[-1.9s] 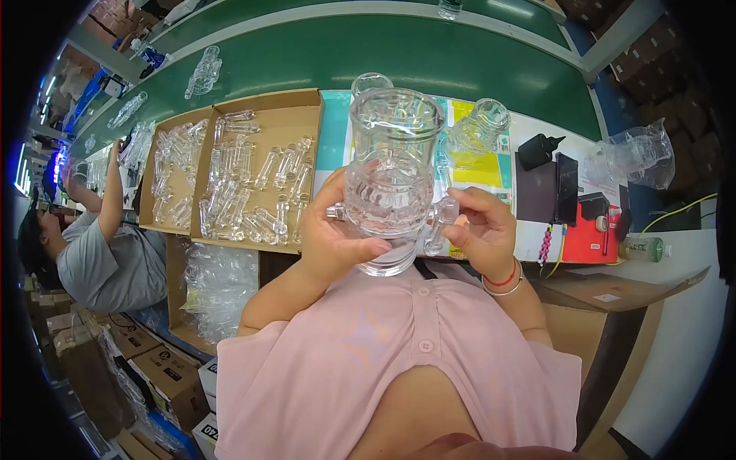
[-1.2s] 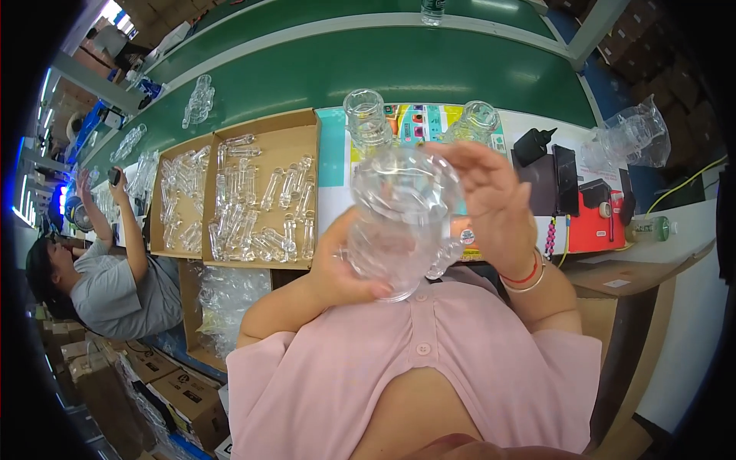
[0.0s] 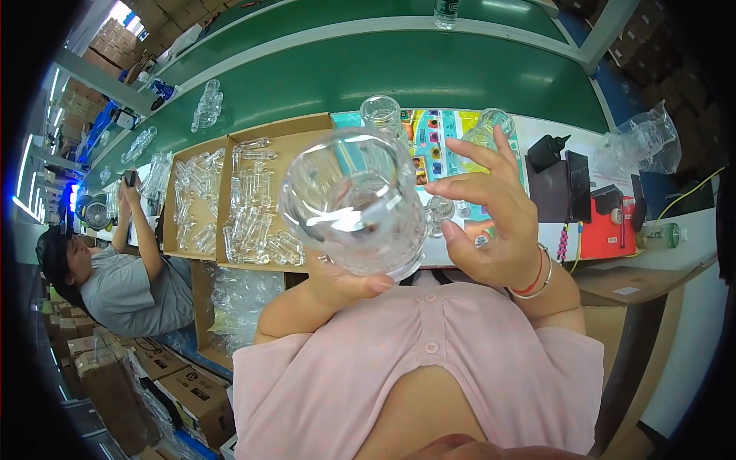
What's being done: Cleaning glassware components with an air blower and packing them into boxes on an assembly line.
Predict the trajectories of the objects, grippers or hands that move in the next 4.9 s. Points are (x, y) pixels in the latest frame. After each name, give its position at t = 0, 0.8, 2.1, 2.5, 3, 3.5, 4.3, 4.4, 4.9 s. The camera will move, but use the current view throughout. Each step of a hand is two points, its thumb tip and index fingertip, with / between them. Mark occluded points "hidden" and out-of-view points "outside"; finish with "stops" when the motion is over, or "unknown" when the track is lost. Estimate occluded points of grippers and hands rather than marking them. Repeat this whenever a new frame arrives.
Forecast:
clear glass bear-shaped body: (359, 207) (392, 182) (365, 227) (365, 212) (358, 200) (369, 208) (430, 326) (437, 341) (401, 245)
small clear glass arm piece: (438, 215) hidden (346, 295) (348, 263) (351, 258) (357, 263) (373, 313) (377, 327) (347, 276)
small clear glass arm piece: hidden (463, 192) (463, 192) (459, 185) (448, 200) (448, 213) (454, 232) (455, 235) (459, 250)
left hand: (385, 288)/(352, 176) (325, 286)/(288, 180) (333, 207)/(365, 200) (352, 246)/(350, 200) (366, 233)/(363, 184) (385, 251)/(371, 191) (398, 332)/(418, 267) (403, 347)/(427, 290) (388, 305)/(381, 215)
right hand: (458, 220)/(445, 194) (399, 265)/(430, 182) (407, 310)/(379, 255) (458, 194)/(472, 183) (464, 184)/(433, 165) (465, 206)/(439, 179) (477, 283)/(405, 263) (471, 304)/(409, 285) (461, 173)/(412, 180)

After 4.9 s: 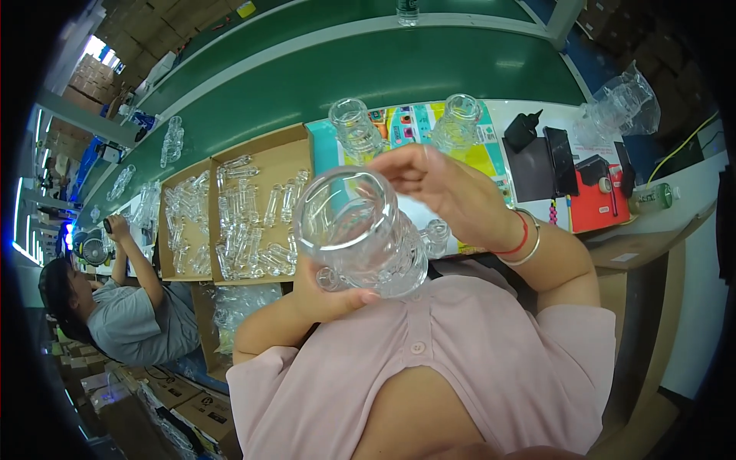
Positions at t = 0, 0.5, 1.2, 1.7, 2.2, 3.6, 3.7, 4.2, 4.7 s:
clear glass bear-shaped body: (362, 236) (369, 261) (304, 68) (263, 91) stops
black squeeze bottle with nozzle: (521, 131) (521, 131) (521, 131) (527, 131) (532, 136) (468, 130) (466, 135) (527, 118) (476, 199)
small clear glass arm piece: hidden hidden hidden hidden hidden (391, 217) (390, 220) (393, 189) (417, 190)
left hand: (374, 301)/(357, 214) (355, 267)/(355, 247) (301, 90)/(285, 86) (220, 169)/(210, 167) (199, 212)/(193, 217) (384, 231)/(380, 212) (378, 234)/(373, 216) (384, 218)/(366, 189) (404, 226)/(386, 201)
right hand: (424, 160)/(377, 175) (421, 219)/(412, 197) (539, 139)/(563, 138) (517, 131)/(528, 127) (525, 130)/(537, 129) (484, 147)/(499, 111) (482, 154)/(493, 117) (582, 122)/(557, 96) (570, 173)/(536, 125)

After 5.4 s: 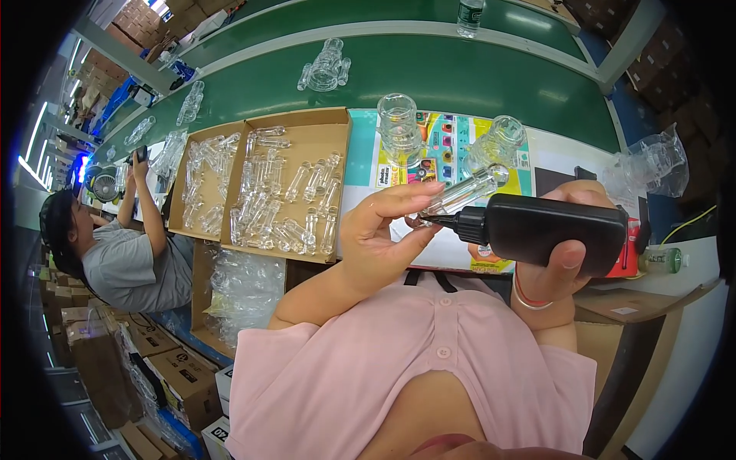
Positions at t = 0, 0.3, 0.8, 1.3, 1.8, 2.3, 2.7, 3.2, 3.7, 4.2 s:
black squeeze bottle with nozzle: (546, 232) (550, 229) (546, 238) (534, 277) (518, 305) (525, 296) (558, 210) (579, 174) (585, 175) (587, 175)
small clear glass arm piece: (459, 195) (462, 197) (447, 196) (443, 210) (436, 220) (438, 219) (436, 212) (406, 181) (388, 194) (388, 194)
small clear glass arm piece: hidden hidden hidden hidden hidden hidden hidden hidden (333, 169) (316, 150)
left hand: (436, 231)/(425, 202) (436, 231)/(428, 204) (431, 228)/(430, 204) (430, 231)/(428, 198) (434, 249)/(421, 201) (430, 241)/(413, 201) (432, 229)/(415, 196) (413, 190)/(398, 172) (344, 172)/(336, 160) (324, 145)/(314, 132)
right hand: (579, 254)/(571, 187) (583, 246)/(571, 179) (561, 257)/(574, 193) (507, 313)/(565, 264) (493, 349)/(552, 315) (502, 342)/(559, 304) (593, 208)/(579, 174) (607, 171)/(593, 164) stops

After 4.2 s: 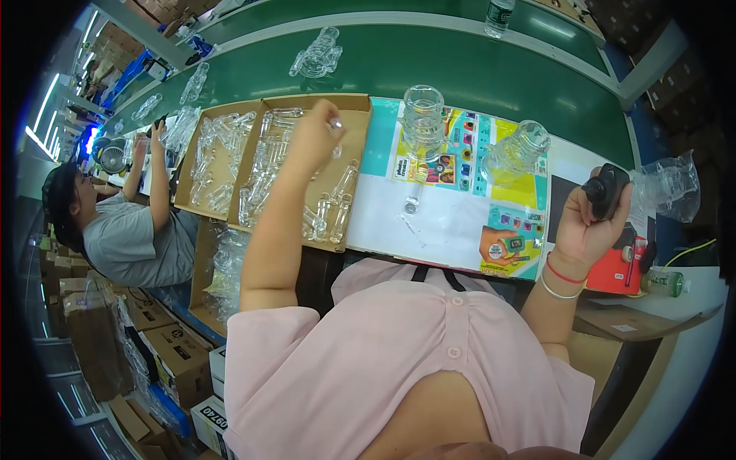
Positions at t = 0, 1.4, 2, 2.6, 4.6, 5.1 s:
black squeeze bottle with nozzle: (606, 191) (561, 265) (569, 252) (543, 298) (592, 168) (582, 172)
small clear glass arm piece: (335, 136) (479, 196) (470, 201) (461, 217) (456, 217) (463, 218)
left hand: (343, 131)/(334, 117) (453, 229)/(443, 201) (449, 227)/(452, 202) (449, 234)/(448, 194) (449, 210)/(449, 178) (460, 200)/(464, 180)
right hand: (630, 189)/(617, 179) (568, 306)/(596, 230) (584, 272)/(593, 213) (517, 332)/(580, 300) (581, 162)/(589, 158) (607, 180)/(625, 180)

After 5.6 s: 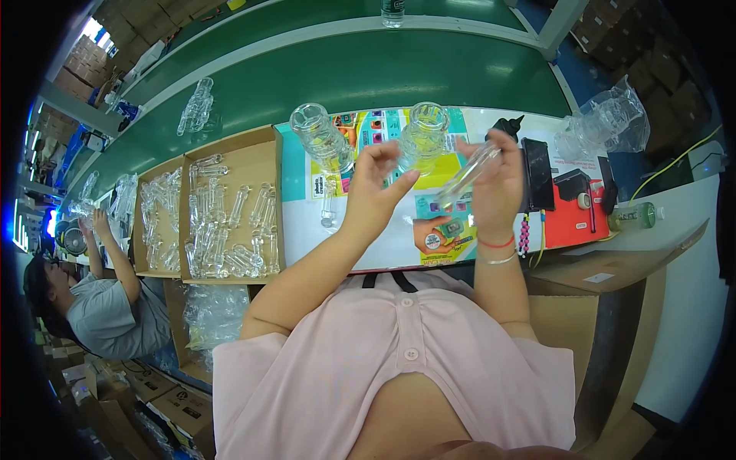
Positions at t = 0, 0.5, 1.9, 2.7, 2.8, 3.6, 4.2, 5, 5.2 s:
small clear glass arm piece: (329, 202) (329, 202) (329, 202) (329, 202) (329, 202) (329, 202) (331, 196) (354, 209) (354, 212)
small clear glass arm piece: (466, 176) (462, 180) hidden (359, 215) (361, 215) (303, 265) (275, 288) stops
clear glass bear-shaped body: (422, 136) (410, 132) (406, 353) (294, 213) (297, 215) (274, 271) (270, 248) (274, 230) (277, 229)
left hand: (416, 174)/(402, 150) (416, 190)/(382, 131) (377, 350)/(402, 300) (344, 298)/(319, 203) (345, 299)/(322, 204) (251, 296)/(259, 211) (246, 245)/(258, 215) (264, 246)/(270, 194) (266, 245)/(271, 193)
right hand: (484, 160)/(478, 138) (483, 156)/(466, 143) (434, 319)/(387, 305) (378, 220)/(353, 196) (377, 220)/(355, 197) (333, 300)/(302, 248) (328, 204)/(341, 191) (356, 186)/(329, 195) (352, 198)/(332, 199)

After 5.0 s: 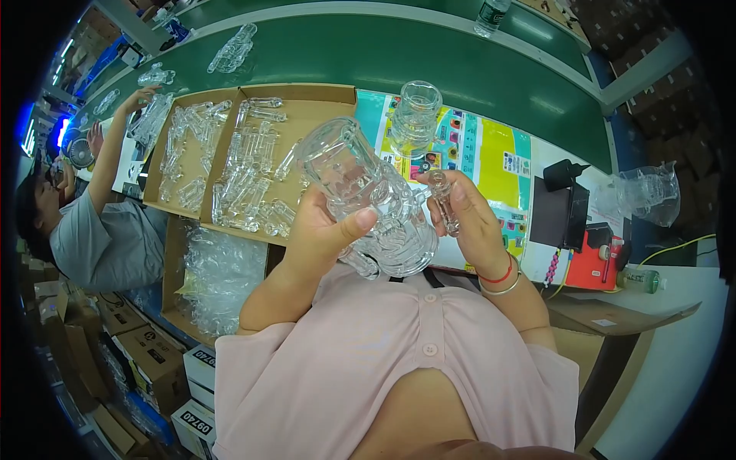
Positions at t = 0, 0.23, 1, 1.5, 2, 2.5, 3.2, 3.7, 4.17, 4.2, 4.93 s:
black squeeze bottle with nozzle: (561, 175) (561, 175) (561, 175) (561, 175) (561, 175) (561, 175) (561, 175) (561, 175) (562, 175) (562, 176) (580, 188)
small clear glass arm piece: (444, 201) (444, 205) (457, 299) (476, 256) (471, 207) (460, 218) (346, 45) (341, 52) (336, 57) stops
small clear glass arm piece: (359, 262) (360, 263) (377, 268) (387, 272) (377, 264) (368, 257) (292, 37) (296, 41) stops
clear glass bear-shaped body: (368, 199) (371, 199) (418, 342) (424, 214) (416, 191) (409, 199) (322, 26) (324, 41) stops
left hand: (372, 215)/(364, 159) (374, 215)/(366, 158) (406, 326)/(430, 286) (432, 232)/(436, 185) (434, 245)/(419, 158) (398, 224)/(379, 135) (313, 36)/(308, 43) (319, 69)/(302, 55) (198, 152)/(193, 162) (200, 154)/(195, 164) (215, 128)/(224, 119)
right hand: (464, 182)/(423, 179) (458, 192)/(425, 185) (491, 305)/(410, 266) (474, 160)/(424, 174) (475, 220)/(469, 193) (448, 232)/(433, 201) (595, 200)/(606, 196) (565, 185)/(585, 198) (555, 172)/(562, 174) (555, 172)/(562, 174) (570, 177)/(575, 180)

